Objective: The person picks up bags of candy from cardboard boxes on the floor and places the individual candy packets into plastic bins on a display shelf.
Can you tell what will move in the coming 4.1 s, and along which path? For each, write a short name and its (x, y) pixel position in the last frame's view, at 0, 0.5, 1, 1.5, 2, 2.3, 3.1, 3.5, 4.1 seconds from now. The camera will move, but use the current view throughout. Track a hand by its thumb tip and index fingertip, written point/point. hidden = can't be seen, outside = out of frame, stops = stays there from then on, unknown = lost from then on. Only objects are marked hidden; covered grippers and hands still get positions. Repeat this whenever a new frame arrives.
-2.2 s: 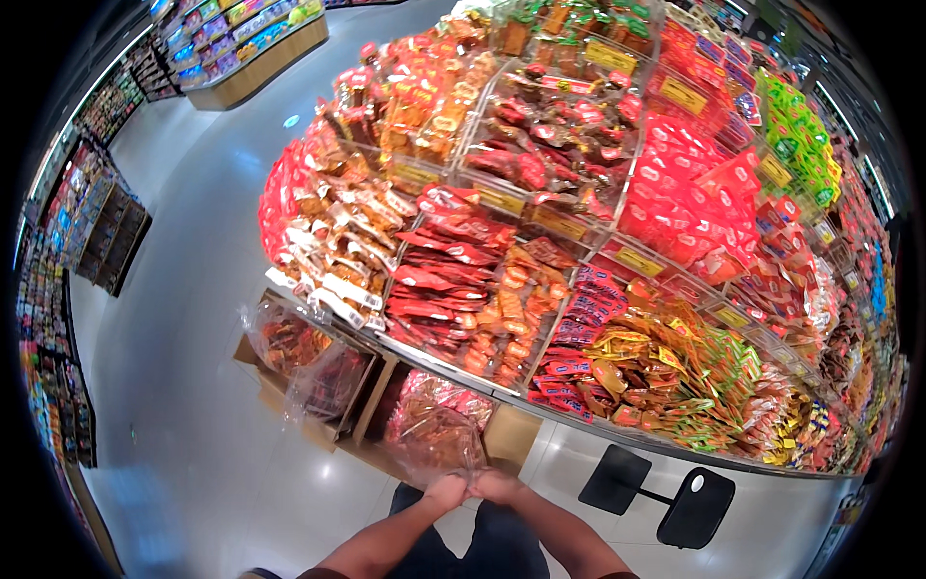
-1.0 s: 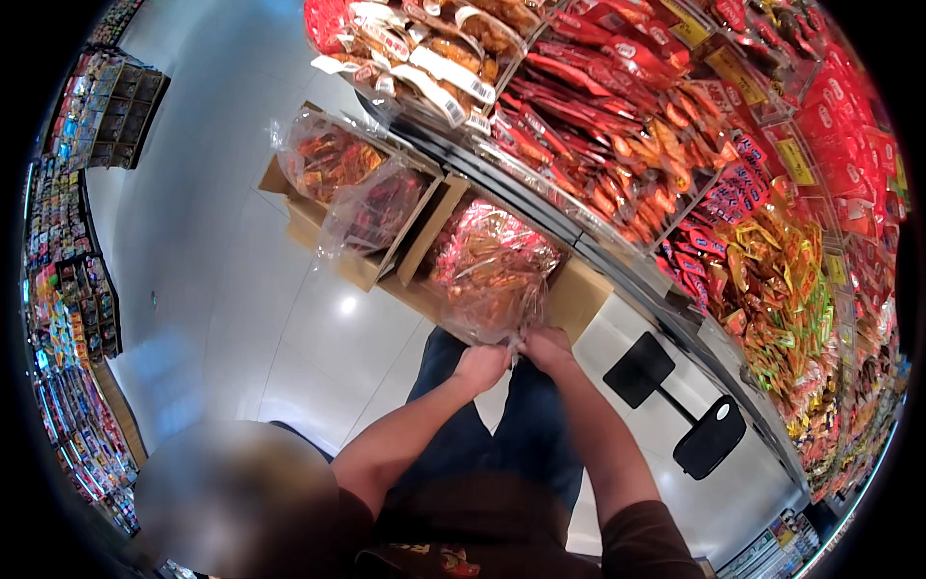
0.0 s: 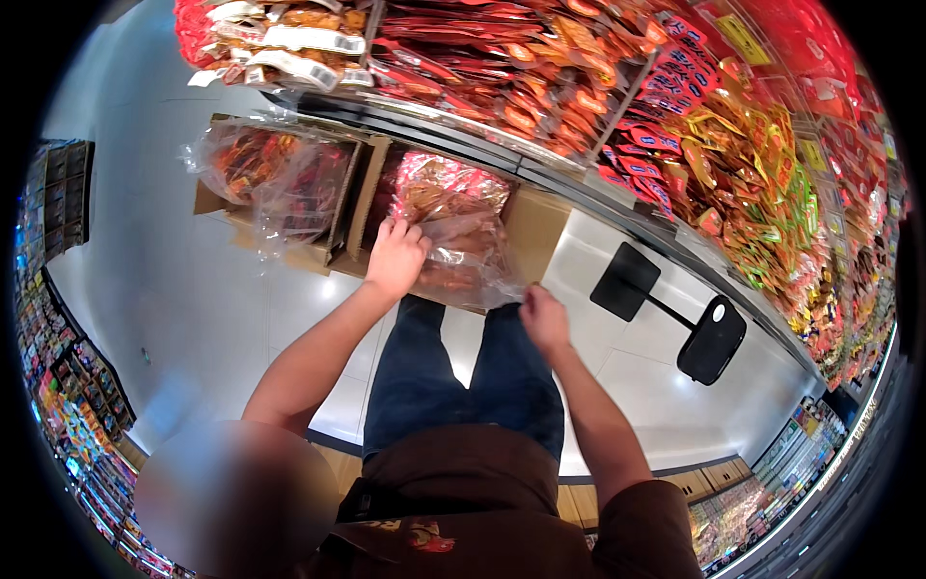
clear plastic bag of orange-brown snack packets: (466, 252) (454, 248) (462, 246) (460, 242) (450, 234) (450, 233) (447, 234) (461, 254) (469, 254)
small strip of clear plastic: hidden hidden hidden hidden hidden hidden hidden (426, 290) (454, 408)
left hand: (417, 251)/(422, 245) (384, 262)/(385, 262) (436, 295)/(448, 262) (462, 284)/(460, 264) (424, 262)/(405, 263) (426, 277)/(413, 284) (415, 312)/(395, 316) (413, 286)/(414, 308) (436, 407)/(438, 409)
right hand: (527, 303)/(531, 298) (546, 315)/(542, 307) (547, 337)/(553, 330) (534, 325)/(549, 308) (535, 311)/(542, 311) (494, 286)/(489, 291) (514, 309)/(514, 305) (552, 320)/(554, 308) (417, 421)/(447, 403)

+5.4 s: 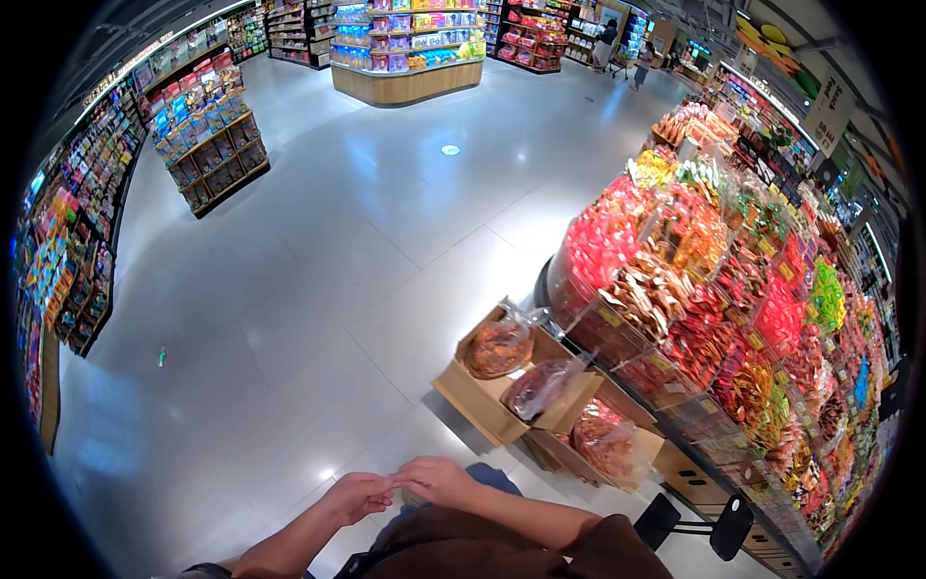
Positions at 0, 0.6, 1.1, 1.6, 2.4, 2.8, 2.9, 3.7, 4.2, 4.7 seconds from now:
small strip of clear plastic: (391, 482) (327, 276) (408, 164) (495, 130) (584, 87) hidden hidden hidden hidden hidden
left hand: (387, 479)/(392, 486) (328, 281)/(330, 286) (404, 161)/(403, 172) (493, 127)/(490, 134) (585, 85)/(587, 86) (613, 80)/(614, 80) (615, 76)/(616, 76) (639, 78)/(641, 79) (647, 75)/(649, 76) (663, 77)/(664, 77)
right hand: (405, 483)/(398, 476) (331, 272)/(332, 275) (412, 164)/(412, 167) (496, 128)/(495, 130) (586, 90)/(583, 90) (613, 83)/(611, 83) (615, 78)/(613, 79) (638, 84)/(637, 83) (648, 78)/(646, 78) (663, 79)/(661, 79)

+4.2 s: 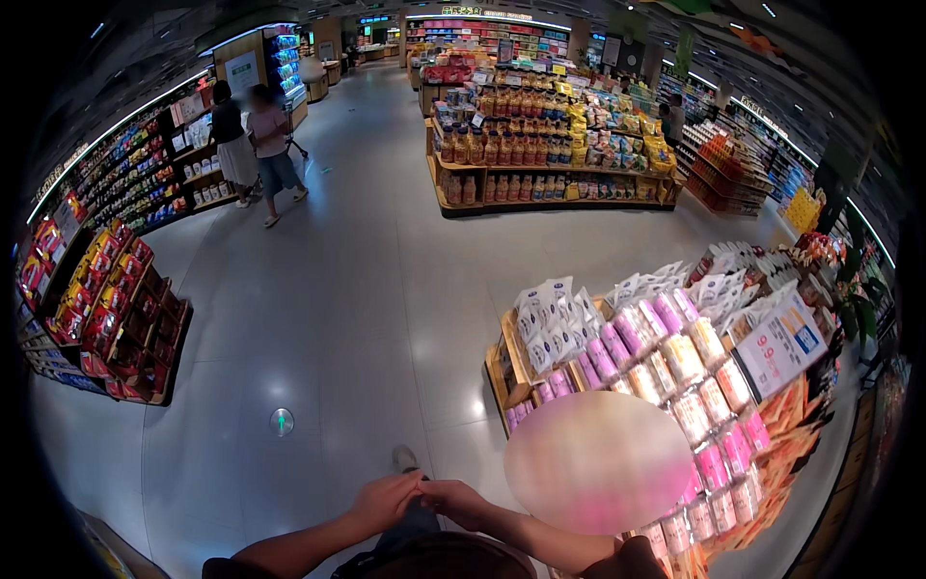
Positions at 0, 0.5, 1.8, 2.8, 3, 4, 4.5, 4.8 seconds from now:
left hand: (417, 492)/(421, 476) (420, 240)/(427, 235) (388, 107)/(389, 108) (376, 85)/(378, 84) (372, 81)/(374, 80) (366, 70)/(367, 70) stops
right hand: (423, 482)/(414, 491) (427, 249)/(419, 253) (390, 107)/(389, 109) (379, 86)/(378, 87) (374, 82)/(372, 84) (368, 70)/(367, 72) (387, 88)/(387, 89) (381, 88)/(381, 90)

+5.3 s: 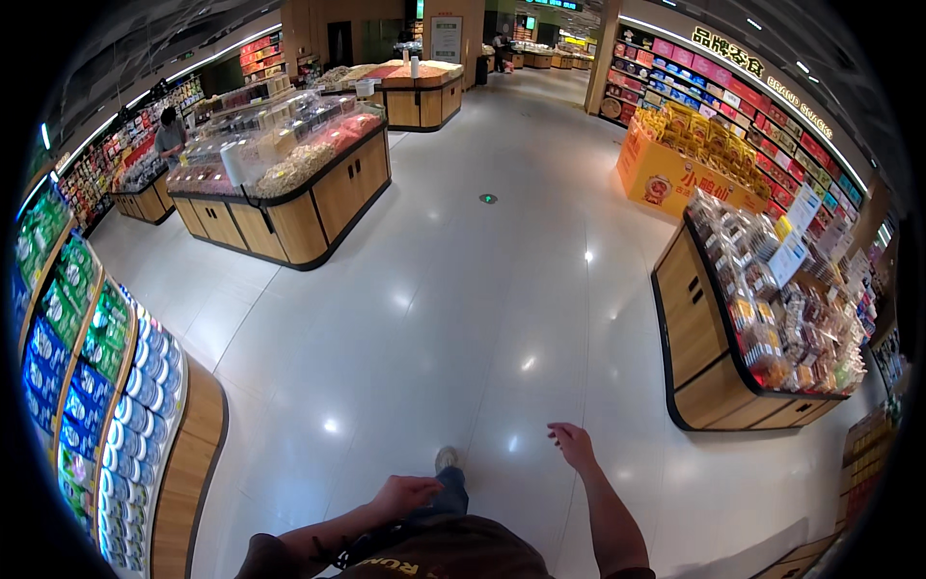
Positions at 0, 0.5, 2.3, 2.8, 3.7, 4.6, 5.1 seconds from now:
left hand: (434, 490)/(438, 487) (475, 241)/(475, 246) (484, 86)/(482, 88) (485, 80)/(484, 81) (494, 73)/(493, 74) (498, 67)/(498, 67) (496, 65)/(496, 65)
right hand: (557, 431)/(549, 428) (544, 435)/(542, 441) (526, 130)/(525, 132) (522, 101)/(521, 103) (520, 99)/(520, 101) (519, 87)/(518, 88) (518, 64)/(518, 65)

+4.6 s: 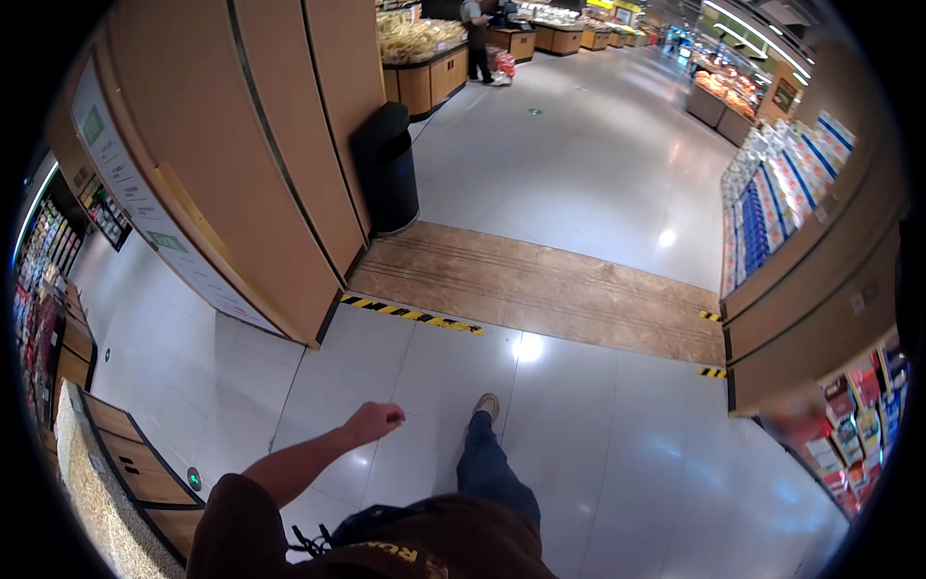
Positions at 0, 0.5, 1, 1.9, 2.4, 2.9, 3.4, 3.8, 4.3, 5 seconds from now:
left hand: (400, 425)/(400, 420) (425, 231)/(425, 231) (389, 167)/(394, 171) (443, 211)/(444, 212) (527, 321)/(526, 324) (554, 554)/(544, 554) outside/(635, 577) outside unknown
right hand: (523, 578)/outside (567, 236)/(563, 238) (525, 247)/(523, 257) (372, 312)/(375, 315) (373, 355)/(372, 353) (430, 479)/(431, 476) outside outside unknown

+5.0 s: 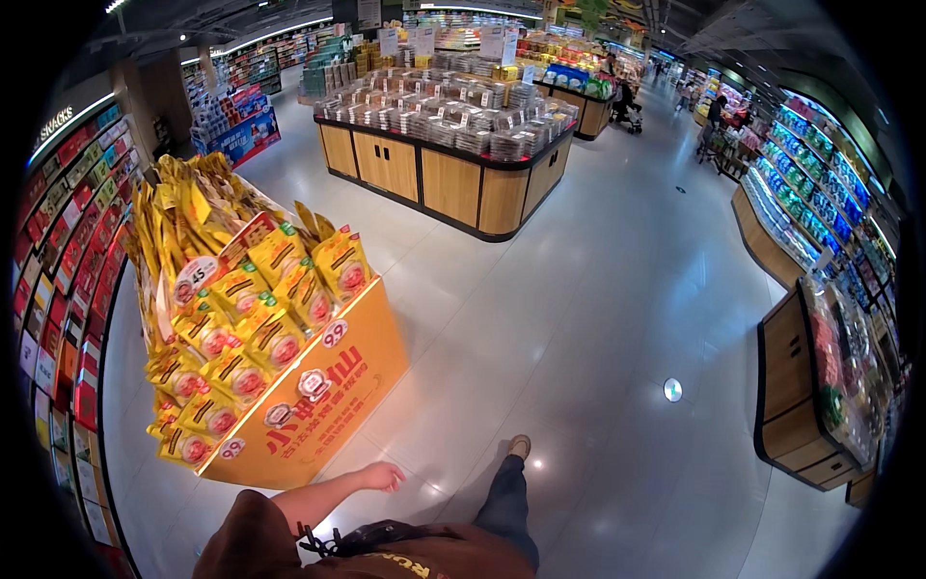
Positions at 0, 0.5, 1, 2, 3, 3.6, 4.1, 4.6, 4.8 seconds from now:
left hand: (389, 483)/(400, 483) (450, 318)/(453, 319) (408, 221)/(410, 226) (301, 180)/(302, 184) (264, 151)/(263, 153) (297, 115)/(298, 118) (338, 90)/(337, 92) (370, 77)/(370, 80) (381, 72)/(381, 74)
right hand: outside (585, 306)/(587, 311) (524, 269)/(528, 274) (369, 149)/(371, 150) (308, 117)/(310, 119) (338, 112)/(337, 114) (356, 102)/(354, 105) (391, 84)/(390, 86) (410, 69)/(410, 71)

